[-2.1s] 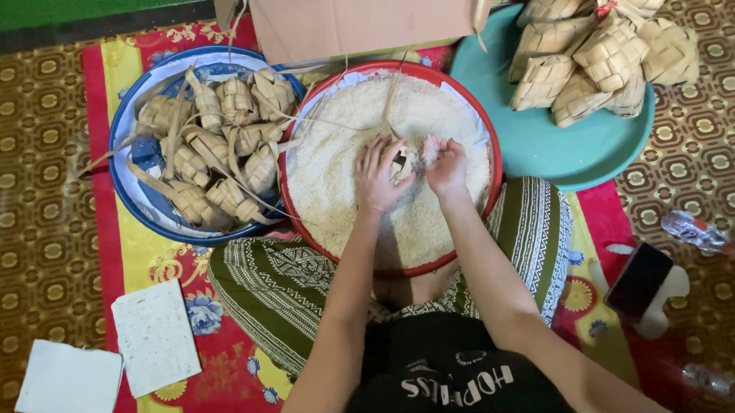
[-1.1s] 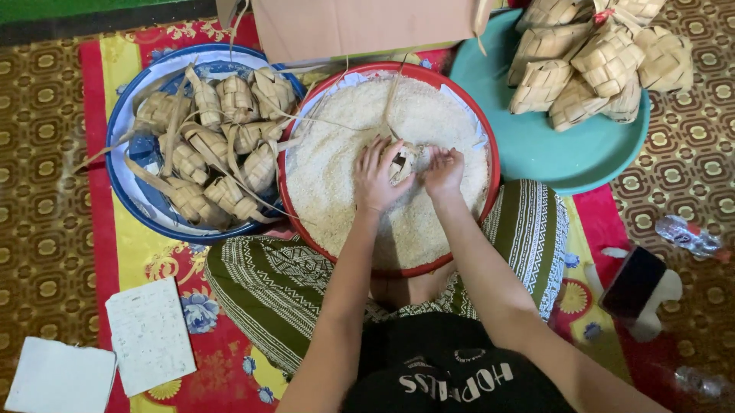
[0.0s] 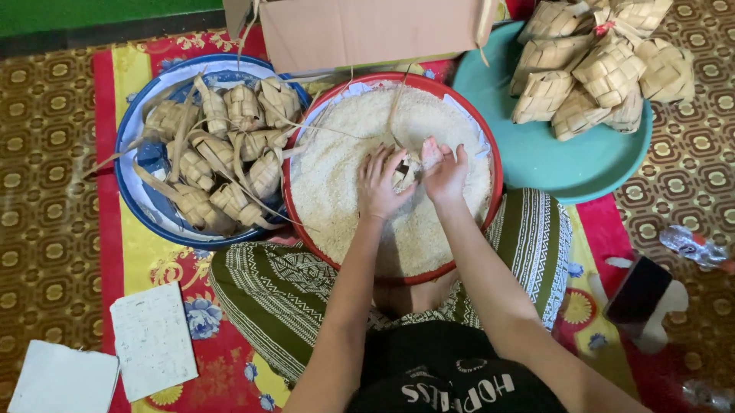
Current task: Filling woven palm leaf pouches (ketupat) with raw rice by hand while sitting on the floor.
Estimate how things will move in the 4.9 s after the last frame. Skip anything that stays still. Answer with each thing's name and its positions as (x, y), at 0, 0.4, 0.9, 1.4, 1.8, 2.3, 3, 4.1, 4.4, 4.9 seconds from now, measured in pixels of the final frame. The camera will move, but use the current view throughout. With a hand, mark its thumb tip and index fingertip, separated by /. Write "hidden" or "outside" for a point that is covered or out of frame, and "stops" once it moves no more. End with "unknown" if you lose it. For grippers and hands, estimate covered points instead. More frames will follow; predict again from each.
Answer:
left hand: (417, 181)/(405, 147) (417, 181)/(404, 148) (416, 181)/(405, 147) (417, 184)/(404, 149) (416, 181)/(406, 148) (418, 183)/(405, 151) (418, 184)/(405, 151) (411, 176)/(399, 150) (368, 156)/(366, 138) (411, 155)/(403, 128)
right hand: (466, 143)/(446, 148) (432, 132)/(423, 134) (456, 150)/(443, 147) (433, 137)/(427, 132) (456, 150)/(447, 151) (435, 136)/(428, 141) (436, 129)/(423, 138) (394, 149)/(388, 139) (344, 194)/(340, 169) (417, 128)/(413, 112)

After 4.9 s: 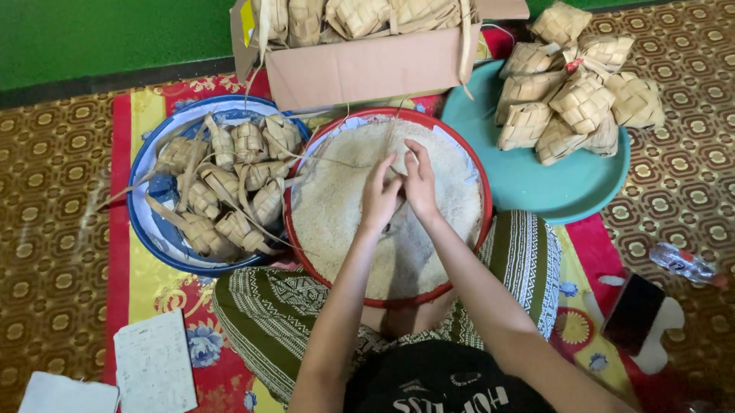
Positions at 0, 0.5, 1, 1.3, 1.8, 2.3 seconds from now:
left hand: (405, 179)/(397, 154) (383, 180)/(390, 172) (376, 183)/(377, 168) (389, 188)/(394, 174) (384, 196)/(390, 182) (385, 198)/(391, 184)
right hand: (408, 154)/(405, 139) (385, 209)/(397, 176) (379, 211)/(390, 172) (380, 210)/(390, 160) (379, 210)/(383, 177) (377, 213)/(384, 182)

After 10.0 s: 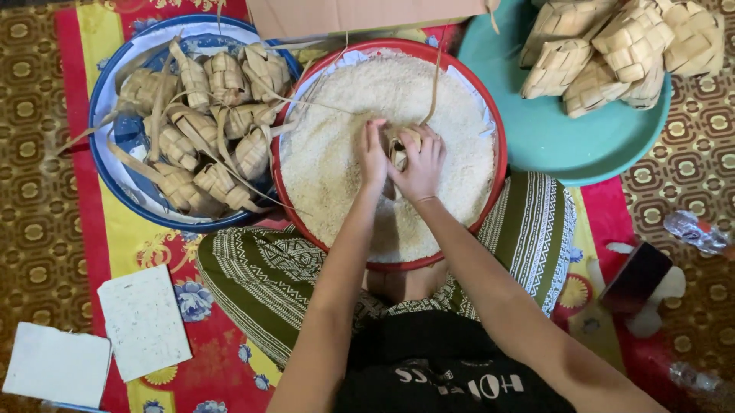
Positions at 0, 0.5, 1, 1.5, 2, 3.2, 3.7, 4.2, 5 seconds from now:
left hand: (371, 123)/(383, 120) (350, 116)/(366, 129) (367, 113)/(370, 115) (347, 128)/(358, 133) (377, 112)/(384, 114) (362, 125)/(369, 124) (409, 120)/(413, 132) (365, 129)/(373, 126) (385, 135)/(380, 126)

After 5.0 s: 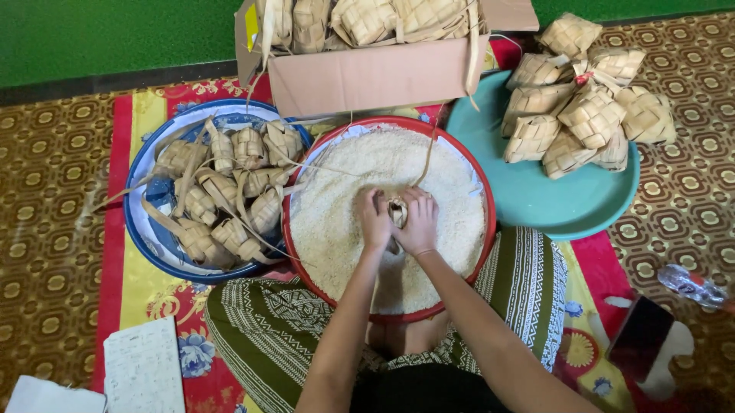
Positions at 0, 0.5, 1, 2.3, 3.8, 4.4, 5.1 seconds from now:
left hand: (383, 196)/(378, 189) (349, 187)/(361, 192) (368, 184)/(369, 181) (348, 195)/(357, 195) (373, 173)/(390, 169) (348, 190)/(356, 198) (380, 197)/(382, 192)

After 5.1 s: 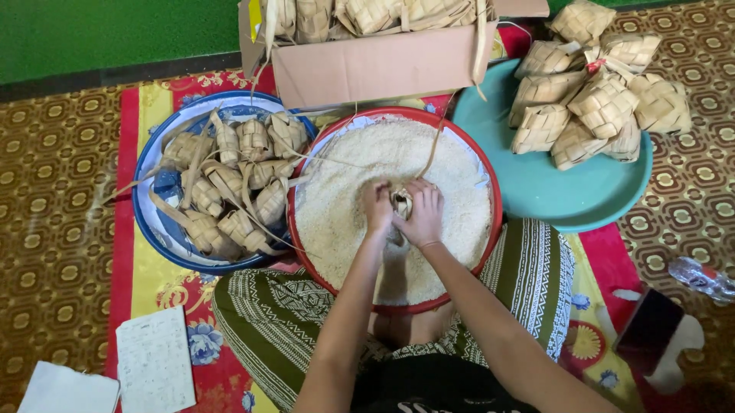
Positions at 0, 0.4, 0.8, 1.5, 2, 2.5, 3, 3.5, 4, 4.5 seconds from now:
left hand: (385, 187)/(387, 182) (357, 174)/(369, 179) (389, 166)/(396, 164) (357, 174)/(373, 180) (376, 182)/(385, 183) (356, 183)/(364, 184) (383, 175)/(386, 179) (356, 188)/(366, 190) (390, 171)/(402, 167) (358, 191)/(367, 188)

